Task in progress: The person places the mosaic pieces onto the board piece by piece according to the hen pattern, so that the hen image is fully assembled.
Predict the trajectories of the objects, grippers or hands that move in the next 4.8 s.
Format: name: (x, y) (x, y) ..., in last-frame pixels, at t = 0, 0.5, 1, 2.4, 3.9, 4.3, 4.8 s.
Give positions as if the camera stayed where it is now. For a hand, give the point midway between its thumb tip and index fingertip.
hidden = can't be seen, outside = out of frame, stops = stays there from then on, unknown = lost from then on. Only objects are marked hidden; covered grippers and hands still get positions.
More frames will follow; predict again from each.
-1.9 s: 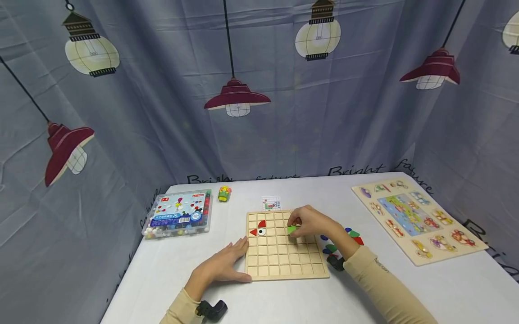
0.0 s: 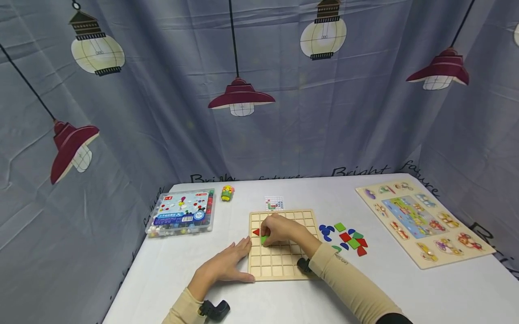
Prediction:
right hand: (269, 244) (269, 245) (269, 244) (289, 238) (325, 227) (335, 228) (341, 228)

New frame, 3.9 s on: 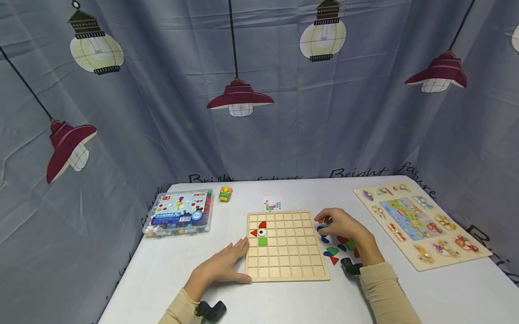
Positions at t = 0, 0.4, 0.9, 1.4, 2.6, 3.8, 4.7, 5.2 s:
light green square tile: hidden hidden (339, 227) (340, 228) (330, 225) (282, 236) (264, 247) (262, 249)
right hand: (322, 228) (333, 229) (339, 229) (344, 230) (334, 227) (285, 239) (268, 251) (267, 253)

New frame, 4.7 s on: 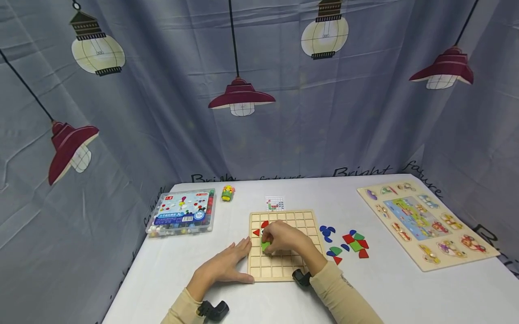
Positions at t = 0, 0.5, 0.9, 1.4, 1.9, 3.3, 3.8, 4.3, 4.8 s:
right hand: (270, 251) (269, 253) (269, 253) (269, 254) (269, 254) (290, 246) (313, 248) (330, 249) (337, 254)

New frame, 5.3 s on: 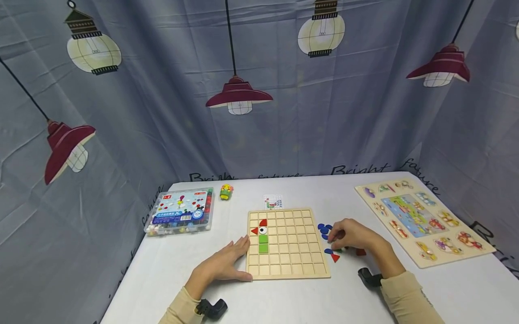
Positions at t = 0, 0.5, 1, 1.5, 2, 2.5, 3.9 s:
dark green quarter-circle tile: (337, 248) (338, 247) (337, 246) (337, 245) (338, 246) (336, 242) (282, 244)
right hand: (336, 247) (340, 250) (342, 250) (342, 251) (344, 251) (341, 247) (286, 249)

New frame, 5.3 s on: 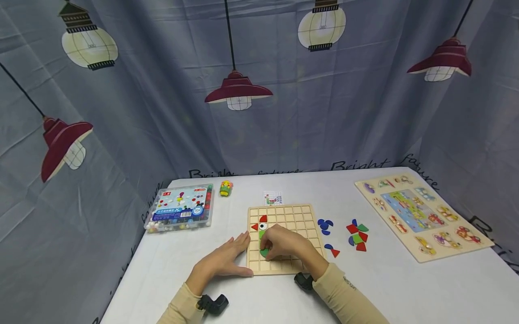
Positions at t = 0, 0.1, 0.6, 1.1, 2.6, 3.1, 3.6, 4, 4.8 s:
right hand: (269, 258) (269, 259) (268, 257) (268, 257) (318, 243) (342, 239) (358, 240) stops

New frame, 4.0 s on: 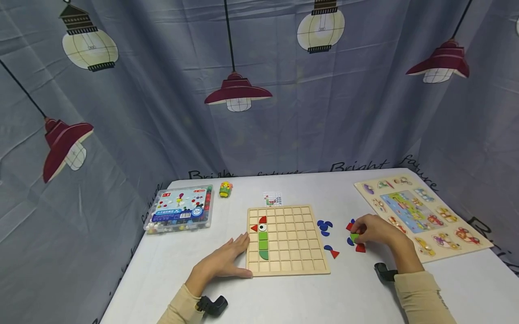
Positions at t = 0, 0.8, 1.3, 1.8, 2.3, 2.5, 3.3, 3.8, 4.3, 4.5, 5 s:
light green square tile: (355, 237) (355, 238) (353, 235) (343, 232) (330, 232) (325, 233) (300, 235) (283, 239) (276, 250) (276, 253) (274, 254)
right hand: (360, 241) (360, 242) (357, 239) (347, 236) (334, 235) (329, 235) (304, 239) (287, 243) (281, 255) (279, 257) (278, 259)

